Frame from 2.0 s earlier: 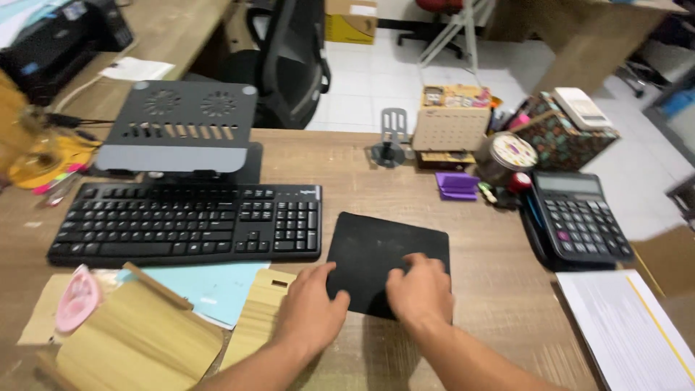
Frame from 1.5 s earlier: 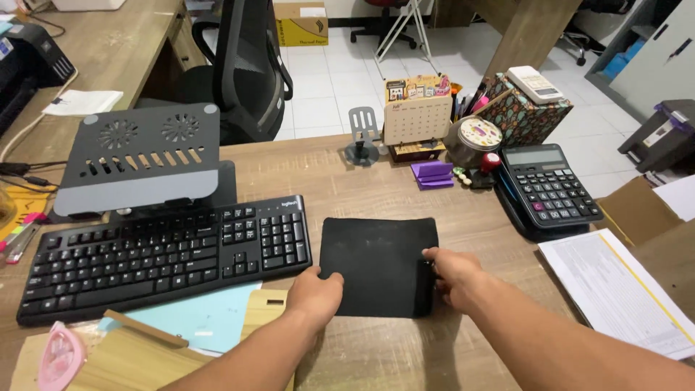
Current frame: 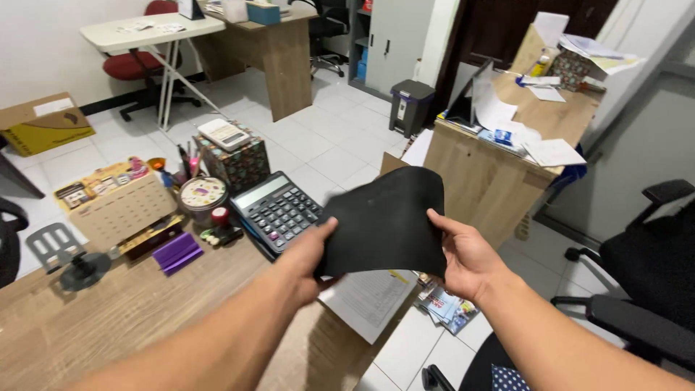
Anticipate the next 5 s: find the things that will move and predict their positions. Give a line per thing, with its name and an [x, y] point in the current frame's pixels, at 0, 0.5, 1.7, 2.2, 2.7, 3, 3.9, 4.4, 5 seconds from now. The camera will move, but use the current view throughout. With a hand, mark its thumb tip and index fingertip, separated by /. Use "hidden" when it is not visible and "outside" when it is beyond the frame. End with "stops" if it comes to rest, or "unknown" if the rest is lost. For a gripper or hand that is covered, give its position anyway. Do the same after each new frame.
black mouse pad: [382, 226] [401, 194] [460, 155] [465, 140] [466, 160] [505, 144] [498, 155] [505, 145] [486, 143]
left hand: [338, 220]/[346, 233] [411, 161]/[408, 164] [477, 115]/[477, 120] [486, 102]/[485, 117] [509, 121]/[508, 135] [524, 101]/[532, 120] [521, 100]/[505, 122] [523, 82]/[523, 107] [504, 90]/[511, 114]
right hand: [432, 212]/[412, 218] [453, 177]/[472, 157] [485, 159]/[456, 162] [491, 139]/[487, 128] [529, 115]/[533, 99] [530, 163]/[488, 161] [554, 135]/[554, 135] [544, 168]/[487, 185] [524, 161]/[489, 170]

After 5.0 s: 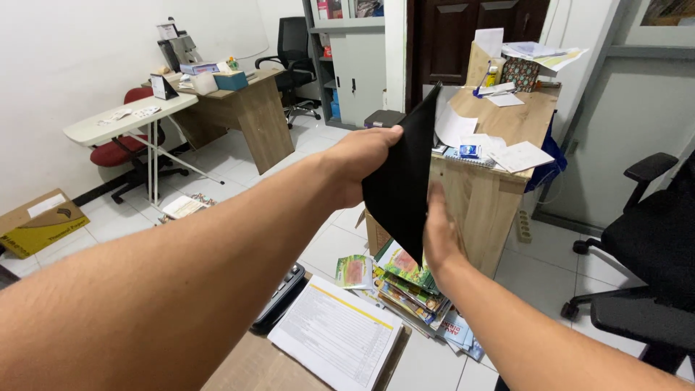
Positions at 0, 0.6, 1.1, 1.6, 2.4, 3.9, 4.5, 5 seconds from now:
black mouse pad: [402, 176] [392, 163] [376, 182] [391, 198] [394, 177] [381, 179] [361, 222] [389, 199]
left hand: [401, 127]/[418, 144] [386, 129]/[402, 148] [381, 153]/[395, 167] [399, 141]/[412, 161] [393, 134]/[399, 151] [357, 129]/[377, 146] [315, 163]/[320, 158] [310, 168]/[320, 167]
right hand: [443, 183]/[424, 194] [424, 196]/[398, 212] [388, 176]/[394, 144] [413, 156]/[419, 131] [423, 180]/[406, 185] [414, 208]/[388, 224] [350, 183]/[355, 185] [376, 145]/[373, 155]

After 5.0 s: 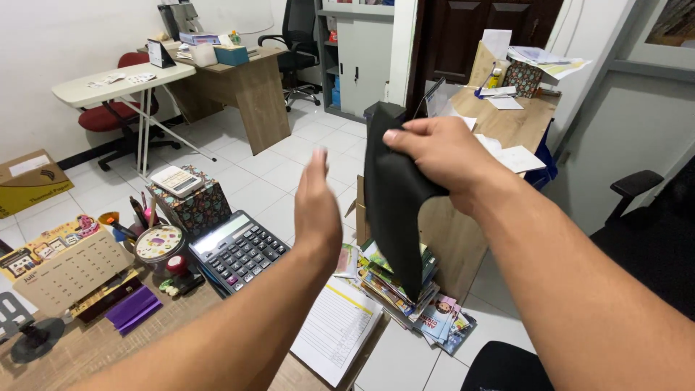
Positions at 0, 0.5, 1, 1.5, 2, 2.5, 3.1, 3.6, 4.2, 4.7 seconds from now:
black mouse pad: [395, 193] [394, 185] [411, 165] [438, 116] [344, 247] outside outside outside stops
left hand: [315, 153]/[324, 153] [321, 152]/[330, 152] [331, 159]/[356, 171] [370, 198]/[389, 227] [290, 245]/[313, 257] outside outside outside unknown
right hand: [388, 135]/[382, 146] [395, 126]/[389, 134] [412, 111]/[412, 109] [452, 62]/[439, 65] [385, 191]/[386, 192] [259, 324]/[260, 318] outside/[203, 383] outside outside outside

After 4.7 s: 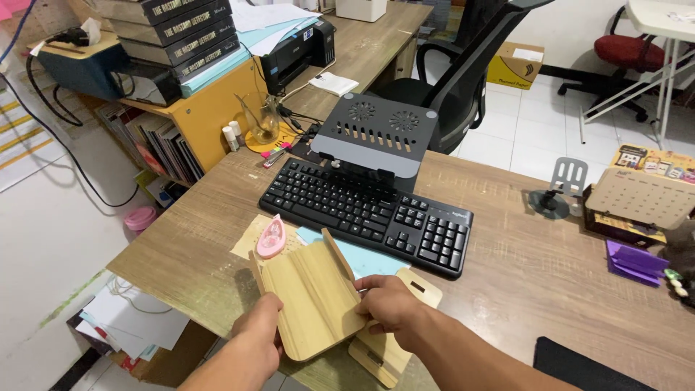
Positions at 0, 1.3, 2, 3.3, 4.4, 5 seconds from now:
wooden stand top with legs: [311, 298] [434, 276] [419, 238] [405, 223] [380, 232] [422, 234]
slotted wooden base plank: [391, 331] [391, 331] [391, 331] [391, 331] [395, 327] [444, 326]
left hand: [279, 301]/[279, 310] [384, 258]/[400, 304] [410, 209]/[392, 230] [374, 180]/[385, 202] [340, 205]/[348, 222] [392, 201]/[399, 221]
right hand: [361, 307]/[352, 293] [503, 247]/[481, 264] [493, 226]/[465, 240] [478, 218]/[456, 235] [397, 375]/[399, 309] [494, 289]/[485, 281]

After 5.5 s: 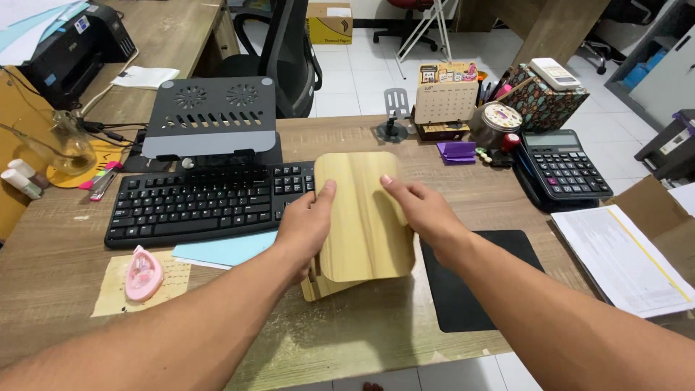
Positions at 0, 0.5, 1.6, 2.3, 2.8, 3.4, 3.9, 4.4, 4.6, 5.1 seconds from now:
wooden stand top with legs: [363, 217] [414, 225] [411, 242] [421, 238] [436, 243] [427, 213] [417, 191] [416, 177] [419, 178] [424, 171]
slotted wooden base plank: [331, 285] [331, 285] [331, 285] [331, 285] [343, 260] [342, 171] [310, 140] [320, 136] [324, 132] [331, 133]
left hand: [331, 185]/[338, 204] [343, 276]/[308, 236] [391, 201]/[381, 175] [334, 292]/[301, 231] [316, 309]/[292, 256] [324, 176]/[301, 142] [270, 102]/[282, 75] [282, 102]/[293, 74] [281, 103]/[291, 76] [302, 104]/[300, 76]
right hand: [386, 180]/[391, 192] [450, 187]/[436, 205] [374, 190]/[357, 146] [394, 159]/[400, 177] [412, 159]/[420, 181] [402, 120]/[409, 141] [368, 67]/[383, 86] [372, 40]/[388, 61] [372, 42]/[387, 62] [376, 29]/[385, 42]

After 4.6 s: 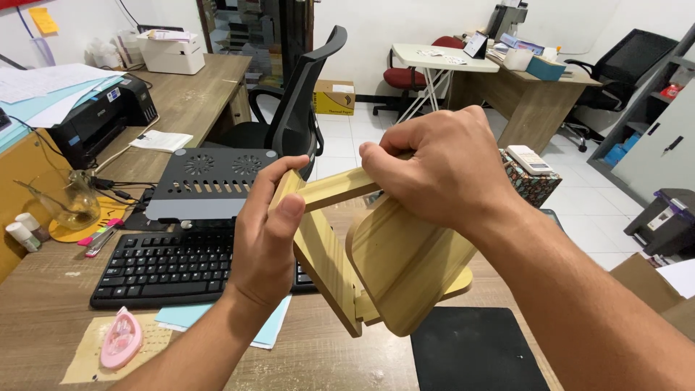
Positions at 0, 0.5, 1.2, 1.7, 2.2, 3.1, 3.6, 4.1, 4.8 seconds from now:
wooden stand top with legs: [410, 261] [416, 254] [417, 246] [424, 215] [430, 148] [364, 112] [353, 141] [348, 137] [359, 143]
slotted wooden base plank: [324, 255] [330, 254] [339, 254] [360, 247] [373, 224] [350, 203] [351, 224] [353, 217] [367, 232]
left hand: [294, 199]/[304, 166] [310, 200]/[311, 166] [342, 194]/[331, 157] [362, 166]/[366, 186] [349, 134]/[359, 165] [295, 133]/[324, 151] [297, 165]/[320, 183] [299, 167]/[322, 196] [308, 177]/[330, 206]
right hand: [371, 150]/[384, 161] [375, 140]/[383, 144] [365, 150]/[381, 158] [354, 108]/[376, 135] [596, 56]/[563, 58] [414, 178]/[402, 179] [404, 195]/[390, 213] [409, 181]/[401, 170] [414, 191]/[402, 193]

